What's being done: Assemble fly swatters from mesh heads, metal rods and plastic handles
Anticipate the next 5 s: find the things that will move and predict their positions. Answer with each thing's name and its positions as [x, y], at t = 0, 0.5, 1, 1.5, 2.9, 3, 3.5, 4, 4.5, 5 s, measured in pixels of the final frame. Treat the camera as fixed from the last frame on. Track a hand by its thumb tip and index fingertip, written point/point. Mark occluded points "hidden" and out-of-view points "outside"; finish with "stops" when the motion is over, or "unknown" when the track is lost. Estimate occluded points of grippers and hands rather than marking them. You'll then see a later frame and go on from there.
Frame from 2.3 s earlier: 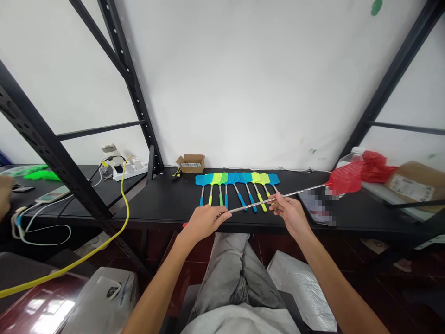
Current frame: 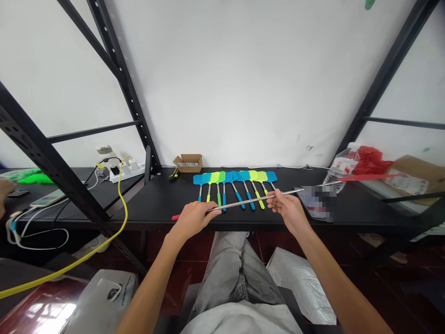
red fly swatter: [289, 193] [278, 191] [261, 191] [248, 190] [251, 196] [251, 197] [253, 199] [253, 205] [253, 210] [252, 213]
left hand: [220, 210]/[218, 213] [207, 205]/[204, 208] [196, 202]/[192, 203] [188, 198]/[186, 199] [189, 205]/[192, 205] [197, 206]/[199, 207] [210, 206]/[211, 208] [226, 211]/[225, 212] [239, 218]/[238, 216] [246, 221]/[244, 219]
right hand: [276, 190]/[269, 194] [302, 181]/[291, 185] [319, 179]/[308, 181] [310, 181]/[301, 180] [319, 181]/[302, 186] [311, 182]/[295, 188] [303, 185]/[287, 192] [288, 191]/[271, 200] [274, 200]/[256, 208] [262, 205]/[242, 208]

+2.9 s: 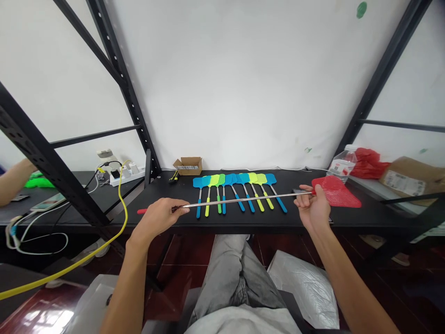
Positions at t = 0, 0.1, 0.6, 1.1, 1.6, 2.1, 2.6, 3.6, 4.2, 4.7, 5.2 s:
red fly swatter: [250, 199] [250, 200] [253, 201] [254, 207] [254, 212] [251, 215] [264, 207] [197, 182] [189, 195] stops
left hand: [189, 208]/[192, 208] [196, 209]/[199, 210] [210, 209]/[211, 211] [226, 214]/[225, 215] [238, 220]/[237, 218] [245, 223]/[243, 222] [238, 218]/[230, 222] [196, 199]/[200, 187] [188, 209]/[193, 197] [203, 206]/[200, 198] [210, 207]/[207, 197]
right hand: [317, 183]/[301, 188] [309, 184]/[294, 190] [302, 187]/[286, 194] [286, 193]/[270, 203] [273, 202]/[256, 210] [261, 207]/[242, 210] [289, 194]/[268, 195] [261, 201]/[248, 201] [259, 203]/[246, 206] [260, 203]/[246, 206] [266, 199]/[267, 192]

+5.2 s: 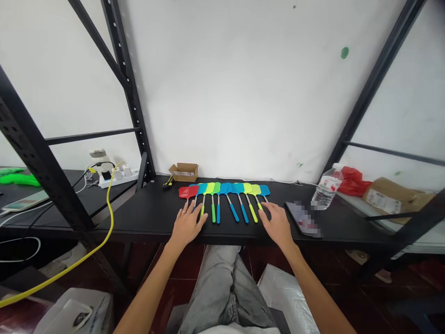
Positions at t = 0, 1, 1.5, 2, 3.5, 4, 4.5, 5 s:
red fly swatter: [186, 201] [186, 203] [184, 200] [174, 205] stops
blue fly swatter: [195, 199] [195, 200] [189, 200] [179, 204] stops
yellow fly swatter: [204, 199] [203, 199] [193, 199] [184, 203] stops
green fly swatter: [213, 199] [211, 199] [197, 198] [188, 202] stops
blue fly swatter: [218, 199] [218, 199] [200, 198] [192, 202] stops
blue swatter head with rod: [226, 189] [220, 189] [205, 188] [199, 188] stops
blue plastic handle: [234, 212] [222, 215] hidden hidden [180, 216] stops
blue mesh head: [236, 187] [225, 188] [209, 186] [203, 187] stops
blue plastic handle: [244, 213] [226, 217] hidden hidden [184, 217] stops
metal rod: [240, 199] [226, 200] hidden hidden [191, 201] stops
yellow mesh head: [248, 188] [231, 188] [211, 187] [206, 188] stops
metal rod: [248, 199] [229, 200] hidden hidden [194, 201] stops
yellow mesh head: [256, 189] [236, 189] [215, 188] [210, 189] stops
yellow plastic handle: [261, 208] [237, 207] hidden hidden [194, 213] stops
metal rod: [257, 199] [236, 199] [211, 200] [204, 198] stops
blue mesh head: [264, 190] [242, 188] [220, 188] [218, 189] [266, 163] [240, 181] [228, 186] [210, 173]
blue plastic handle: hidden hidden hidden hidden [234, 218] [220, 207] [220, 209] [221, 211]
metal rod: [266, 199] [242, 200] [217, 200] [217, 201] [258, 190] [251, 214] [246, 226] [250, 215]
left hand: [205, 215]/[202, 205] [214, 222]/[215, 208] [197, 223]/[199, 211] [214, 222]/[215, 209] [234, 218]/[232, 235] [223, 210]/[213, 212] [233, 191]/[232, 203] [212, 177]/[213, 189]
right hand: [261, 210]/[262, 203] [227, 212]/[230, 203] [200, 212]/[207, 204] [218, 209]/[220, 208] [255, 185]/[254, 188] [245, 193]/[241, 197] [233, 198]/[233, 206] [243, 198]/[240, 202]

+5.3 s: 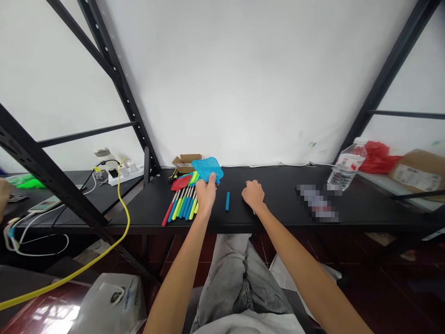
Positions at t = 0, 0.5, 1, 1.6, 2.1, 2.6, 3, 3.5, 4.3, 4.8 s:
yellow mesh head: [211, 179] [211, 179] [211, 179] [211, 179] [209, 178] [209, 167] [252, 151] [246, 158] [268, 152] [250, 165]
yellow plastic handle: [197, 207] [197, 207] [197, 207] [199, 200] [200, 198] [208, 190] [245, 187] [239, 190] [241, 203] [214, 199]
metal rod: [201, 190] [201, 190] [201, 190] [201, 190] [201, 190] [207, 181] [248, 172] [242, 175] [255, 176] [262, 201]
blue mesh head: [208, 170] [207, 173] [232, 174] [274, 193] [281, 194] stops
metal rod: [256, 206] [253, 209] [256, 200] [256, 200] [251, 190] [244, 192] hidden hidden [225, 199] [225, 199]
left hand: [214, 174]/[217, 186] [218, 179]/[221, 192] [249, 181]/[250, 192] [203, 199]/[200, 199] [201, 202]/[196, 206] [209, 195]/[206, 199] [246, 193]/[247, 197] [239, 187]/[243, 200] [243, 205]/[246, 218] [220, 201]/[212, 201]
right hand: [248, 189]/[246, 185] [246, 185]/[247, 182] [255, 173]/[254, 168] [284, 189]/[283, 185] [254, 194]/[256, 194] [243, 192]/[248, 191] [250, 166]/[242, 173] [247, 166]/[244, 174] [262, 163]/[262, 163] [255, 178]/[253, 182]

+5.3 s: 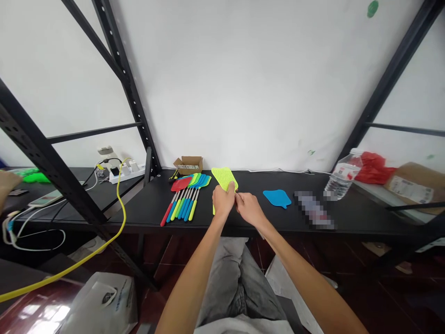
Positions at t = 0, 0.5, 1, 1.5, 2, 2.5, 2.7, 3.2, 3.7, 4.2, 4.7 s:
yellow mesh head: [206, 181] [206, 181] [206, 181] [205, 182] [244, 165] [262, 162] [243, 168] [214, 179] [199, 172] [222, 184] [272, 194]
yellow plastic handle: [193, 211] [193, 211] [193, 211] [212, 203] [232, 195] [209, 198] [212, 202] [212, 204] stops
metal rod: [197, 195] [197, 195] [197, 195] [197, 194] [237, 181] [268, 191] [255, 202] [251, 207] [247, 211] [227, 202] [227, 202]
yellow mesh head: [224, 178] [206, 176] [236, 185] [270, 193] stops
metal rod: [243, 205] [242, 204] [224, 202] stops
left hand: [233, 183]/[235, 189] [217, 179]/[220, 180] [235, 195]/[231, 201] [201, 205]/[195, 205] [232, 199]/[226, 198] [212, 204]/[210, 201] [215, 202]/[213, 199] [224, 185]/[227, 189] [207, 175]/[212, 178] [231, 190]/[233, 196] [196, 205]/[187, 206]
right hand: [234, 196]/[237, 210] [238, 192]/[236, 189] [248, 185]/[248, 181] [277, 193]/[279, 189] [233, 182]/[229, 188] [266, 179]/[264, 176] [249, 183]/[245, 186] unknown

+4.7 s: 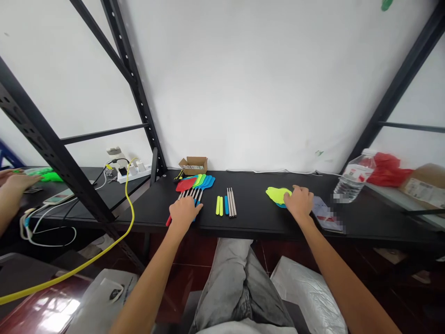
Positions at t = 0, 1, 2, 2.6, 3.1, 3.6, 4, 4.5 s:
blue plastic handle: [192, 209] [192, 209] [192, 209] [192, 209] [192, 209] [192, 209] [195, 207] [199, 204]
blue mesh head: [209, 181] [269, 163] [223, 172] [228, 163] [204, 167] [222, 175] [281, 190] [277, 190]
blue plastic handle: [197, 205] [240, 212] hidden hidden [213, 206] stops
metal rod: [200, 195] [254, 186] [245, 218] [249, 205] [250, 209] [236, 206] stops
left hand: [201, 204]/[193, 205] [236, 206]/[237, 214] [226, 178]/[226, 193] [224, 164]/[224, 177] [208, 171]/[204, 184] [224, 181]/[224, 194] [201, 200]/[195, 203] [200, 206]/[195, 211]
right hand: [289, 192]/[293, 186] [258, 171]/[255, 179] [231, 189]/[230, 200] [236, 184]/[234, 193] [242, 186]/[237, 185] [241, 181]/[237, 181] [285, 187]/[289, 178] [282, 187]/[286, 184]

